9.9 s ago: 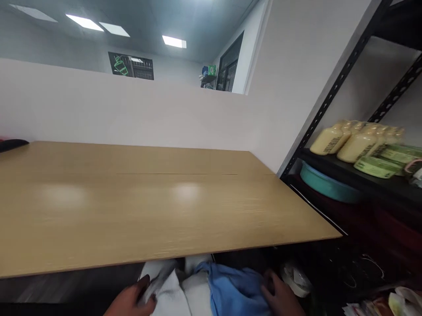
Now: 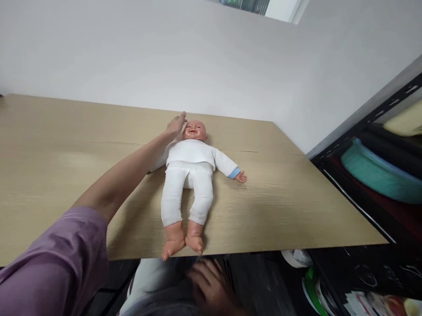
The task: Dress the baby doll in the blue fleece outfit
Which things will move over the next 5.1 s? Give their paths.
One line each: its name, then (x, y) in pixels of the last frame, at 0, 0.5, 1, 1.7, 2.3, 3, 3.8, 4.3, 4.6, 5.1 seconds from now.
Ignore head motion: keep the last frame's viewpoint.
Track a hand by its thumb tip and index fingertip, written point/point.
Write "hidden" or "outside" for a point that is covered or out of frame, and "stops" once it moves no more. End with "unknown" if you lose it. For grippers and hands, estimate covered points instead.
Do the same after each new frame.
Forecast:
blue fleece overalls: hidden hidden outside outside outside outside outside outside outside (179, 250)
left hand: (189, 112)/(190, 124) outside outside outside/(193, 296) outside/(177, 271) outside outside/(180, 285) outside/(183, 309) outside/(179, 285) (160, 260)/(165, 241)

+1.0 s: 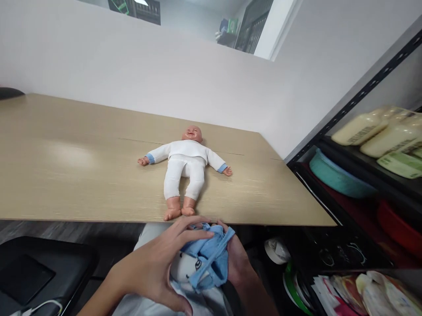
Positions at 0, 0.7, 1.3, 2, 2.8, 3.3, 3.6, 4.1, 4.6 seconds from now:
blue fleece overalls: (206, 258) (184, 266) (178, 259) (182, 264) (178, 251) (175, 248) (176, 250) (177, 215) (180, 220)
left hand: (195, 315)/(215, 235) (182, 260)/(187, 237) (167, 270)/(175, 228) (162, 297)/(170, 268) (155, 239)/(179, 228) (151, 271)/(180, 243) (158, 254)/(177, 234) (164, 217)/(166, 209) (161, 209)/(168, 204)

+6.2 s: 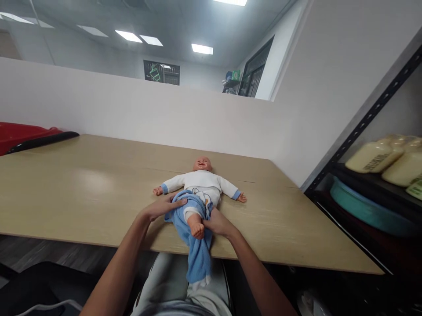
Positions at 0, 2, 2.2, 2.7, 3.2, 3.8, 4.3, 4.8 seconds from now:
blue fleece overalls: (196, 226) (205, 214) (204, 211) (206, 210) (204, 206) (205, 211) (208, 224) (212, 227)
right hand: (196, 218)/(194, 199) (212, 218)/(206, 214) (213, 212)/(204, 209) (216, 211)/(205, 206) (212, 197)/(207, 203) (211, 203)/(207, 207) (216, 227)/(219, 220) (218, 235)/(221, 225)

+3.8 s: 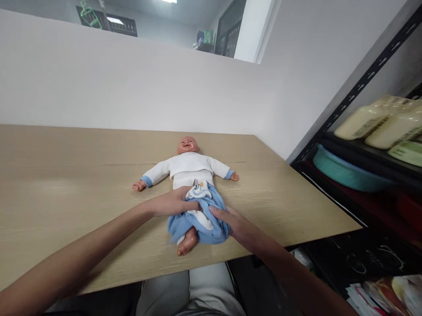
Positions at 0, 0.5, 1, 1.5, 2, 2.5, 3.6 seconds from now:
blue fleece overalls: (200, 218) (206, 230) (210, 230) (207, 224) (206, 214) (197, 203) (202, 208)
left hand: (203, 211)/(204, 204) (202, 226)/(201, 215) (206, 227)/(208, 210) (194, 227)/(210, 208) (208, 222)/(205, 214) (206, 196)/(207, 192) (184, 211)/(184, 204)
right hand: (208, 209)/(202, 211) (216, 232)/(218, 221) (218, 238)/(219, 223) (214, 239)/(216, 214) (223, 220)/(219, 202) (217, 198)/(215, 197) (216, 189)/(218, 193)

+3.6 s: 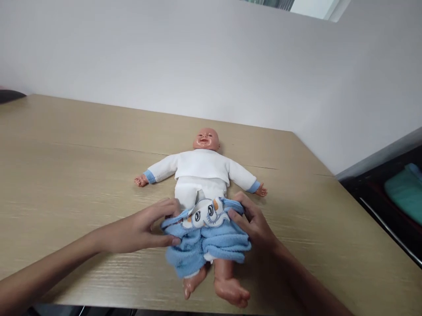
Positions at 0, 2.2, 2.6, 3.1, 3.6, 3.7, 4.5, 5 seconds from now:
baby doll in white clothes: (202, 183) (210, 178) (208, 176) (204, 183) (202, 186) (202, 187) (196, 185) (198, 185)
blue fleece overalls: (206, 235) (212, 204) (210, 198) (207, 211) (199, 214) (199, 215) (200, 216) (203, 218)
left hand: (180, 239)/(184, 224) (181, 193)/(197, 181) (177, 179)/(185, 170) (173, 177)/(176, 177) (169, 180)/(170, 179) (168, 179)/(169, 179) (166, 161)/(168, 165) (176, 174)/(168, 174)
right hand: (230, 210)/(231, 213) (241, 186)/(232, 192) (247, 187)/(240, 183) (241, 170)/(239, 171) (164, 173)/(157, 171) (161, 174)/(156, 174) (178, 166)/(171, 171) (173, 161)/(176, 164)

